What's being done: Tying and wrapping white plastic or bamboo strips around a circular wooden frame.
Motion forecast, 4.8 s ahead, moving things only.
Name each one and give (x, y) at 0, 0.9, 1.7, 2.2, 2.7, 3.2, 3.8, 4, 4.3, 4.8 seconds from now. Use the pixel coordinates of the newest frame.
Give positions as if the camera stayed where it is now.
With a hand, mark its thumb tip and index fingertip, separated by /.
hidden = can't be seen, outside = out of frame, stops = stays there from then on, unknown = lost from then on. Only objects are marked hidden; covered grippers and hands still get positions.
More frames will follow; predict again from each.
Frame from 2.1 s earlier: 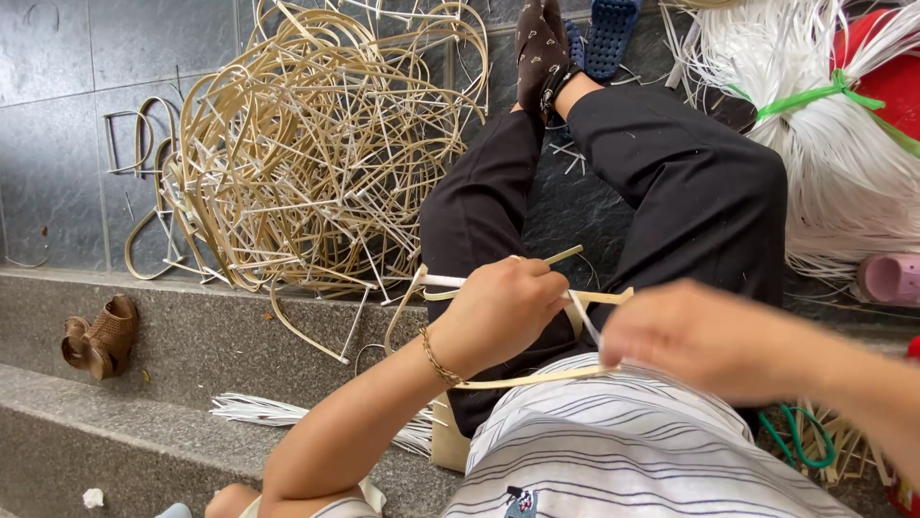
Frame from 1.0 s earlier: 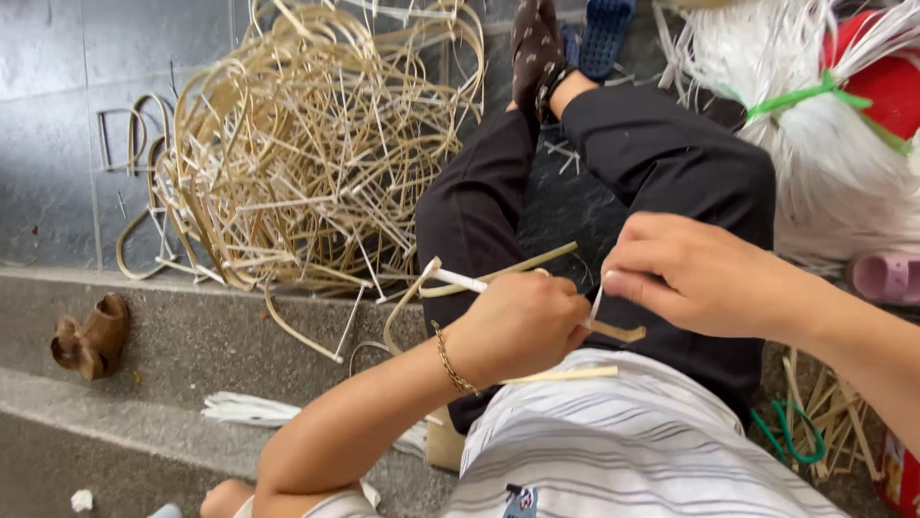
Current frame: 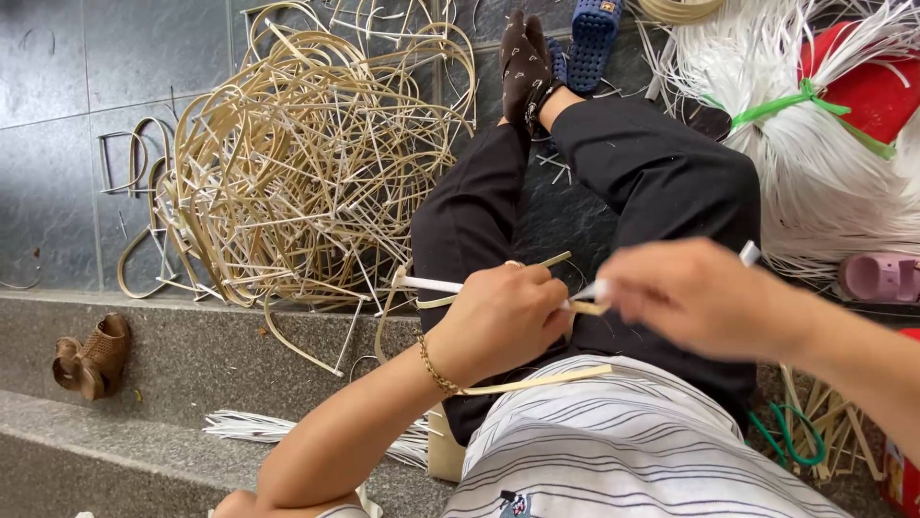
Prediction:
curved bamboo frame with white crossbar: (443, 286) (443, 293) (447, 297) (446, 288) (459, 267) (424, 232) (444, 219) (395, 227) (498, 371) (504, 415)
white plastic wrapping strip: (589, 292) (585, 323) (588, 329) (596, 313) (600, 283) (553, 190) (561, 199) (466, 186) (461, 216) (489, 256)
left hand: (569, 318)/(551, 317) (572, 325)/(551, 324) (580, 337)/(562, 336) (580, 322)/(561, 321) (583, 304)/(580, 295) (536, 241)/(539, 233) (552, 248)/(548, 236) (505, 212)/(506, 205) (504, 234)/(507, 230) (522, 275)/(534, 260)
right hand: (602, 309)/(602, 305) (606, 340)/(603, 331) (607, 351)/(614, 354) (619, 331)/(614, 313) (608, 282)/(603, 270) (589, 305)/(577, 286) (577, 220)/(571, 218) (607, 331)/(600, 315) (572, 297)/(564, 287) (554, 299)/(534, 269)

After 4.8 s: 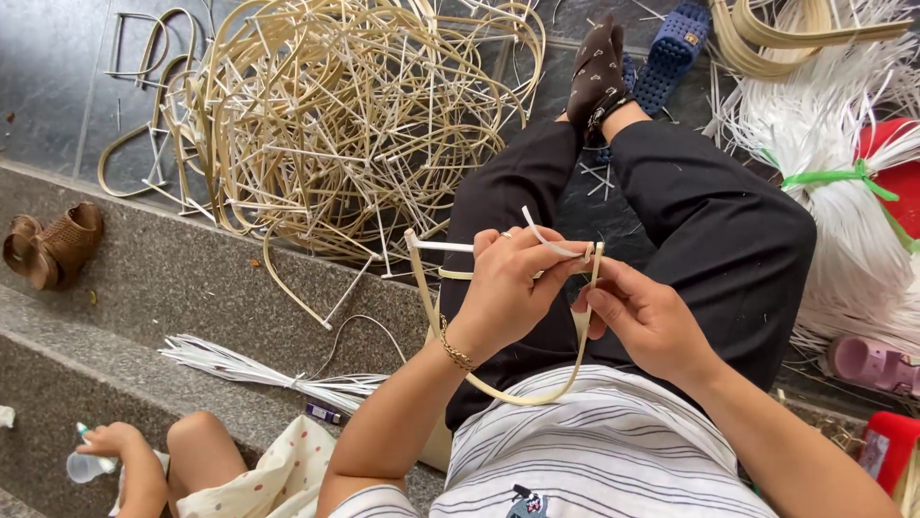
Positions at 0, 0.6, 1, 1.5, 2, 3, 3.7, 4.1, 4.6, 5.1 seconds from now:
curved bamboo frame with white crossbar: (517, 400) (513, 395) (565, 268) (489, 384) (513, 392) (535, 304) (534, 298) (527, 298) (512, 298) (575, 303)
white plastic wrapping strip: (543, 237) (555, 248) (533, 273) (593, 249) (613, 249) (503, 237) (499, 252) (495, 264) (483, 271) (551, 260)
left hand: (573, 264)/(589, 252) (590, 283)/(593, 261) (559, 310)/(565, 296) (598, 306)/(592, 308) (598, 307)/(602, 300) (519, 251)/(525, 252) (513, 260)/(520, 260) (505, 269)/(517, 267) (499, 276)/(505, 275) (556, 270)/(566, 267)
right hand: (592, 298)/(576, 264) (584, 297)/(576, 253) (594, 296)/(582, 256) (593, 263)/(591, 266) (603, 255)/(625, 264) (707, 286)/(700, 281) (693, 201)/(696, 193) (683, 209)/(687, 213) (678, 186)/(692, 180) (886, 38)/(876, 37)

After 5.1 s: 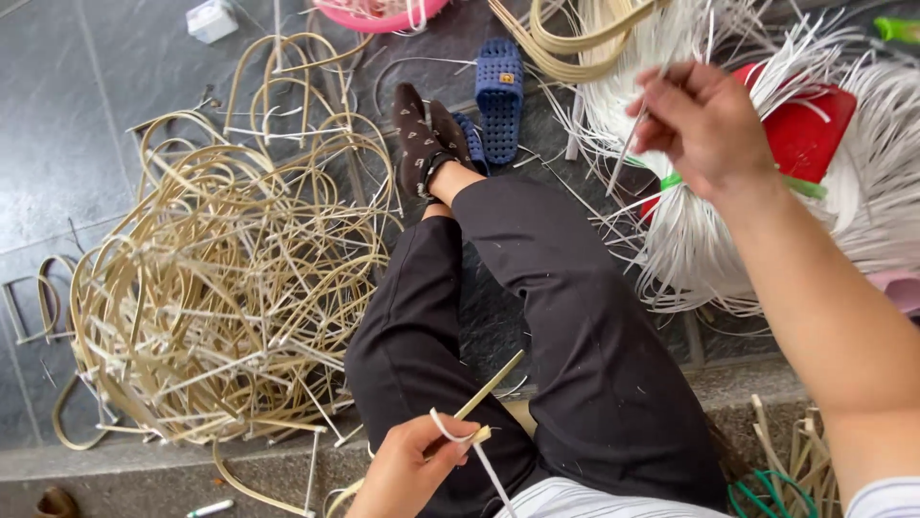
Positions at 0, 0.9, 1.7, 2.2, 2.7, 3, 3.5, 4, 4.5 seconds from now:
curved bamboo frame with white crossbar: (492, 475) (458, 460) outside outside (339, 494) (432, 436) (444, 433) (449, 430) (428, 432)
white plastic wrapping strip: (450, 433) (418, 454) (459, 433) (426, 443) (400, 424) (419, 428) (430, 439) (436, 435) (412, 419)
left hand: (459, 444)/(469, 430) (437, 445)/(441, 440) (468, 450)/(478, 439) (426, 461)/(435, 448) (402, 432)/(410, 421) (418, 435)/(427, 424) (433, 440)/(438, 427) (439, 440)/(444, 428) (416, 429)/(423, 415)
right hand: (651, 90)/(642, 89) (577, 217)/(592, 209) (491, 420)/(470, 401) (434, 390)/(426, 379) (401, 201)/(394, 180) (393, 198)/(392, 192) (407, 205)/(400, 198) (388, 222)/(389, 217) (385, 218)/(384, 213)

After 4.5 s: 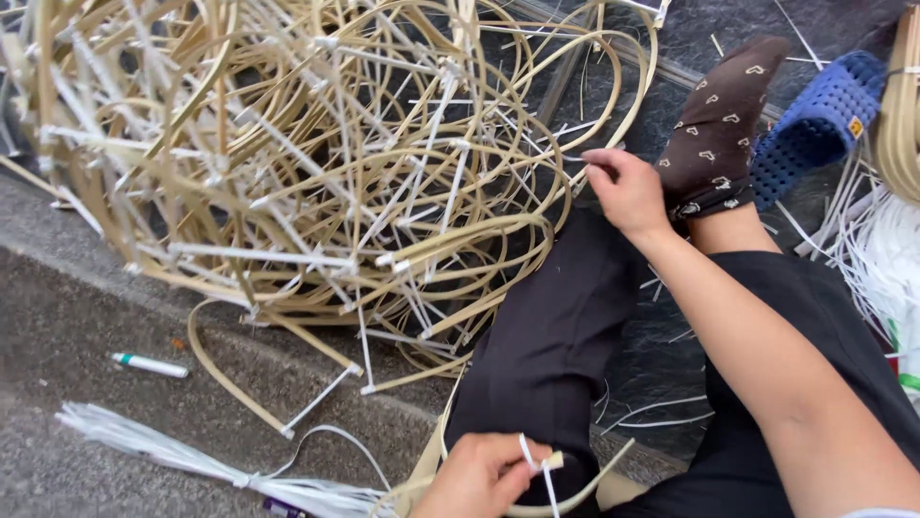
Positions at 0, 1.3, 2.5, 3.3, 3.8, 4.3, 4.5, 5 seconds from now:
curved bamboo frame with white crossbar: (549, 486) (559, 477) outside outside outside outside outside outside
white plastic wrapping strip: (528, 452) (536, 469) outside outside outside outside outside outside
left hand: (531, 469)/(545, 457) (539, 483)/(549, 468) outside outside outside outside outside outside
right hand: (590, 171)/(588, 160) (589, 172)/(599, 162) outside outside outside outside outside outside

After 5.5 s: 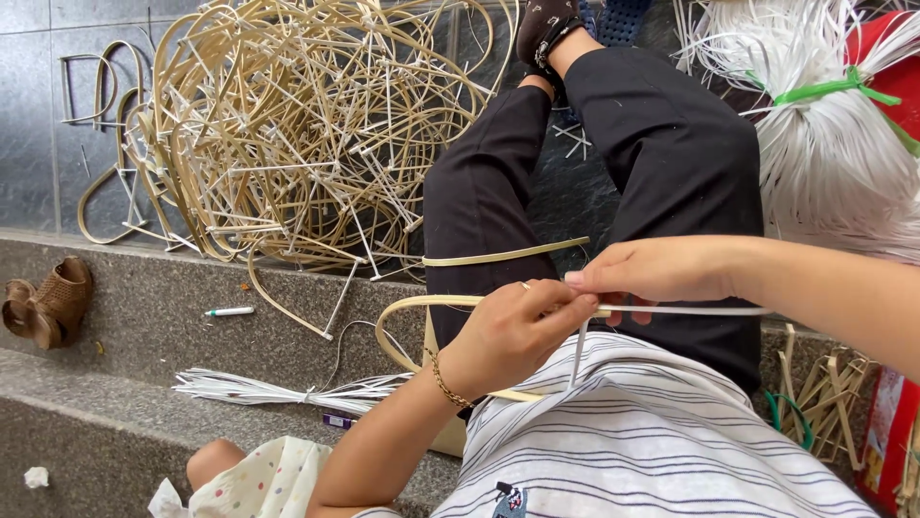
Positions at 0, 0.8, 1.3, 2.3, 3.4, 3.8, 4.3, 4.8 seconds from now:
curved bamboo frame with white crossbar: (506, 394) (448, 305) (447, 300) (473, 401) (489, 395) (465, 394) (516, 306) (400, 330)
thin white plastic strip: (687, 311) (727, 352) (728, 349) (714, 287) hidden hidden (541, 263) (648, 178)
left hand: (576, 324)/(596, 303) (583, 351)/(604, 332) (581, 342)/(607, 326) (589, 312)/(575, 300) (585, 334)/(574, 304) (541, 323)/(550, 328) (532, 274)/(535, 268) (541, 289)/(541, 285)
right hand: (569, 276)/(597, 321) (584, 323)/(600, 333) (604, 320)/(603, 316) (613, 325)/(598, 310) (602, 332)/(598, 324) (584, 322)/(567, 309) (549, 279)/(564, 269) (560, 267)/(554, 259)

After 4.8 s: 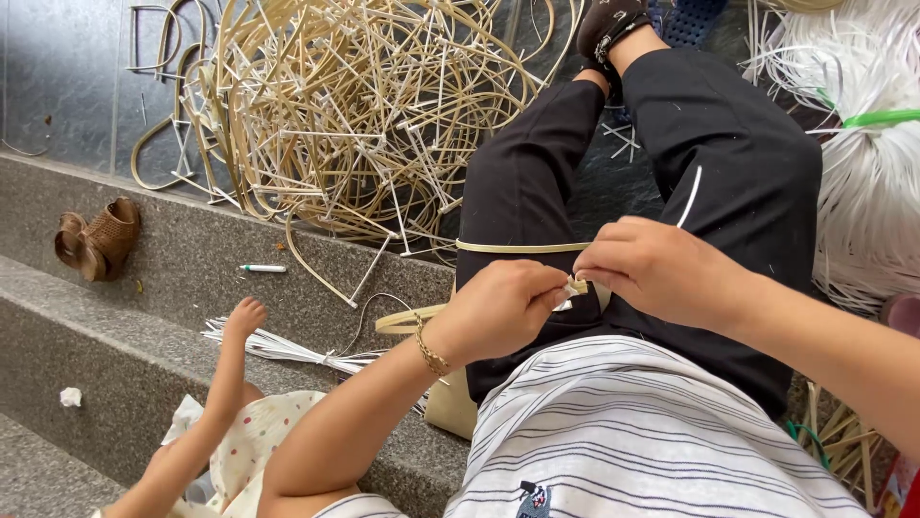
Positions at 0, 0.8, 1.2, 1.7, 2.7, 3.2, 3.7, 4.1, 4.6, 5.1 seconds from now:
curved bamboo frame with white crossbar: (424, 317) (428, 346) (584, 301) (585, 305) (578, 279) (426, 295) (431, 277) (438, 280) (499, 387) (508, 395)
thin white plastic strip: (690, 199) (569, 199) (554, 220) (547, 206) (555, 231) (581, 323) (582, 299) (611, 265) (592, 189) (615, 221)
left hand: (567, 296)/(568, 292) (586, 306)/(592, 299) (586, 291)/(593, 305) (586, 298)/(585, 314) (575, 283)/(578, 292) (556, 287)/(561, 262) (556, 250)/(550, 250) (560, 256)/(554, 260) (584, 242)/(567, 245) (595, 267)/(581, 263)
right hand: (589, 277)/(584, 268) (608, 305)/(592, 286) (599, 313)/(603, 301) (596, 300)/(605, 291) (578, 324)/(580, 309) (598, 319)/(576, 303) (586, 292)/(572, 275) (588, 309)/(580, 293) (618, 118)/(598, 128) (623, 219)/(625, 209)

